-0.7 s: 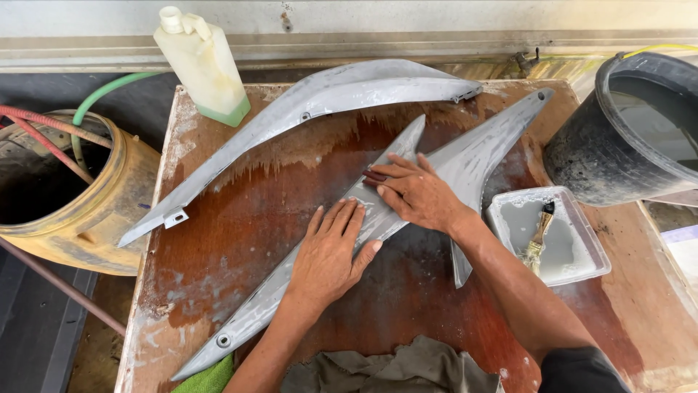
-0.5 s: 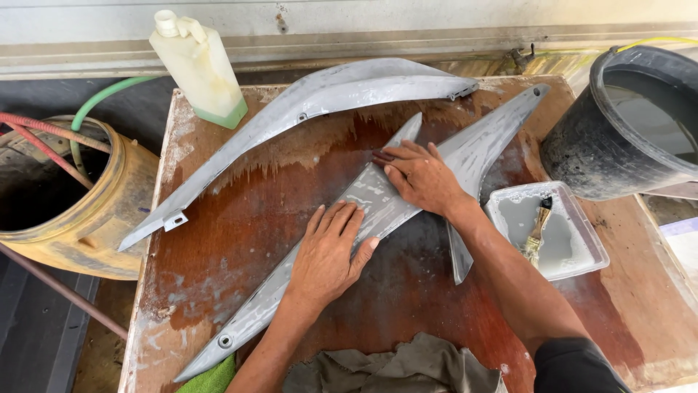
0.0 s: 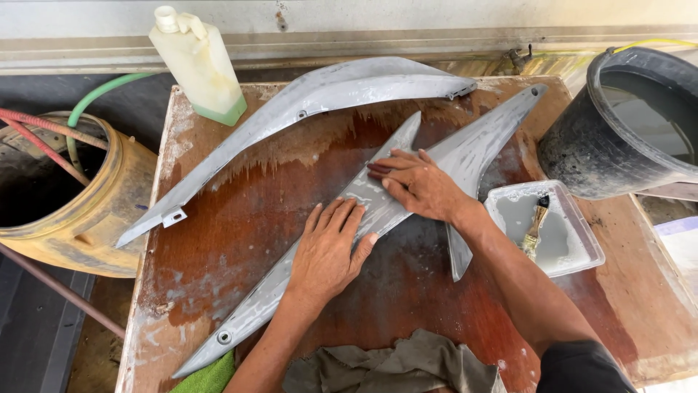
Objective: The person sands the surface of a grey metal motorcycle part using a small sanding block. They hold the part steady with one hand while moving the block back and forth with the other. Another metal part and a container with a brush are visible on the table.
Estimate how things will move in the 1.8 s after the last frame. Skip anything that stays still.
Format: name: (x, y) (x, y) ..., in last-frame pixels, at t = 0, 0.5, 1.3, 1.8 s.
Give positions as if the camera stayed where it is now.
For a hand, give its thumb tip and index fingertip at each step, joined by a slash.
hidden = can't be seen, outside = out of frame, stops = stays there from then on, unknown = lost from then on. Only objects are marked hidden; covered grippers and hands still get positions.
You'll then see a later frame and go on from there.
right hand: (384, 182)/(380, 187) (388, 193)/(387, 200) (379, 193)/(382, 202) (378, 180)/(376, 182)

